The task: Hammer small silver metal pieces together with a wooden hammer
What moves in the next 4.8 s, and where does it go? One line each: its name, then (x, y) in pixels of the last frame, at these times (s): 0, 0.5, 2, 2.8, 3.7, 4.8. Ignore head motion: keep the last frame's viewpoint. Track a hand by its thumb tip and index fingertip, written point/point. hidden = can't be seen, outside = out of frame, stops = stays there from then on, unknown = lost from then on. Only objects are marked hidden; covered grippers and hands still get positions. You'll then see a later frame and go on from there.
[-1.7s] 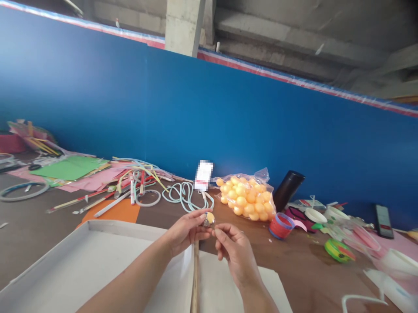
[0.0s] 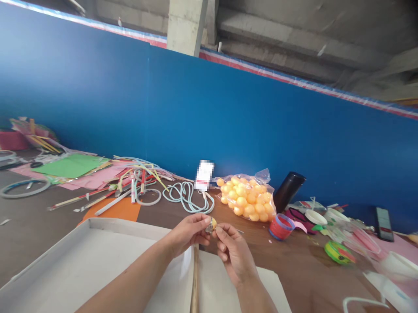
wooden-handled hammer: (196, 268) (196, 268) (196, 268) (196, 268) (195, 261) (222, 231)
small yellow ball studded with silver tacks: (211, 225) (211, 225) (211, 227) (212, 227) (199, 208) (195, 206)
left hand: (209, 220)/(213, 224) (210, 220)/(213, 225) (211, 222)/(212, 227) (210, 220)/(215, 226) (197, 205)/(199, 206) (194, 203)/(195, 203)
right hand: (219, 227)/(218, 230) (218, 227)/(218, 231) (216, 227)/(216, 232) (222, 224)/(221, 229) (201, 244)/(200, 244) (218, 230)/(215, 224)

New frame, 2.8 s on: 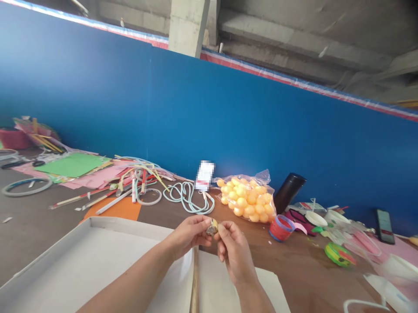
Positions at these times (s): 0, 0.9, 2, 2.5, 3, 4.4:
wooden-handled hammer: (195, 268) (195, 260) (222, 232) (213, 235) (215, 233) (209, 237)
small yellow ball studded with silver tacks: (212, 227) (199, 208) (196, 206) (195, 206) (195, 205) (192, 203)
left hand: (211, 220)/(216, 226) (197, 205)/(199, 206) (194, 203)/(195, 203) (195, 204)/(196, 203) (194, 203)/(195, 201) (191, 199)/(194, 199)
right hand: (222, 224)/(221, 229) (201, 244)/(200, 244) (218, 230)/(215, 224) (213, 235)/(212, 220) (214, 236)/(213, 221) (208, 237)/(208, 222)

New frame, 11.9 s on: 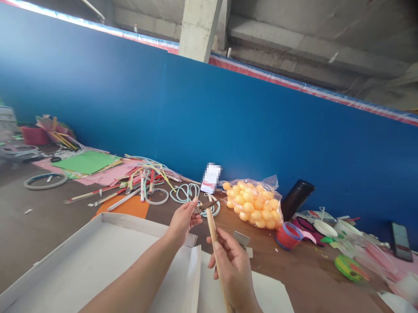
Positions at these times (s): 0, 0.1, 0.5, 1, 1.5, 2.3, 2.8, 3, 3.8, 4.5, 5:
wooden-handled hammer: (214, 241) (216, 240) (222, 240) (210, 269) (211, 259) stops
small yellow ball studded with silver tacks: (198, 207) (197, 206) (196, 205) (194, 204) (198, 207) (199, 208) (199, 209) (200, 209) (201, 206) (208, 212) (212, 214)
small silver thumbtack: hidden hidden hidden hidden hidden hidden hidden hidden (221, 240) (223, 234) (219, 217)
left hand: (198, 199)/(199, 203) (197, 199)/(199, 204) (193, 196)/(197, 203) (190, 195)/(195, 203) (197, 198)/(199, 204) (197, 200)/(199, 206) (199, 201)/(201, 206) (199, 201)/(202, 206) (198, 201)/(204, 202) (205, 209)/(208, 204) (209, 211)/(212, 207)
right hand: (217, 240)/(216, 226) (218, 240)/(216, 226) (222, 237)/(222, 224) (207, 250)/(204, 242) (244, 234)/(239, 240) (239, 239)/(233, 240) (235, 256)/(228, 256) (234, 256)/(227, 257) (220, 240)/(222, 244) (229, 232)/(226, 237) (224, 217)/(222, 221)

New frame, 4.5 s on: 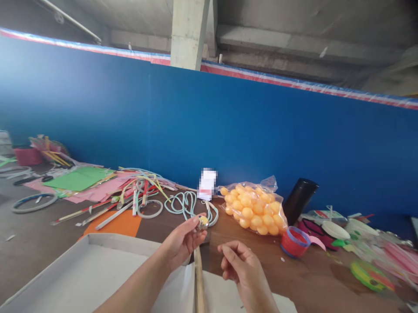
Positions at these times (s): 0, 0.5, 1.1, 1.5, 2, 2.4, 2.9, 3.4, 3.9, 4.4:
small silver thumbtack: (219, 248) (213, 229) (205, 223) (206, 224) (206, 224) hidden hidden hidden hidden hidden
right hand: (225, 245)/(222, 251) (218, 228)/(217, 233) (209, 224)/(208, 223) (209, 225)/(208, 223) (209, 226)/(209, 224) (210, 225)/(210, 225) (211, 225)/(210, 226) (211, 226)/(210, 226) (210, 226)/(211, 230) (209, 226)/(210, 231)

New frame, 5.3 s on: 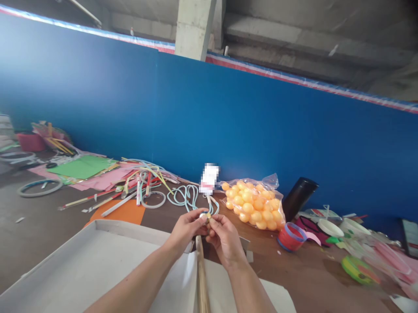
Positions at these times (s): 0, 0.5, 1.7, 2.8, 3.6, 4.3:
wooden-handled hammer: (201, 269) (201, 269) (200, 261) (219, 239) stops
small yellow ball studded with silver tacks: (207, 217) (207, 218) (198, 210) stops
left hand: (207, 216)/(209, 211) (208, 216)/(209, 211) (198, 207)/(202, 206) (198, 208)/(199, 203) stops
right hand: (211, 217)/(213, 218) (211, 218)/(213, 218) (204, 273)/(202, 257) (217, 243)/(220, 225) stops

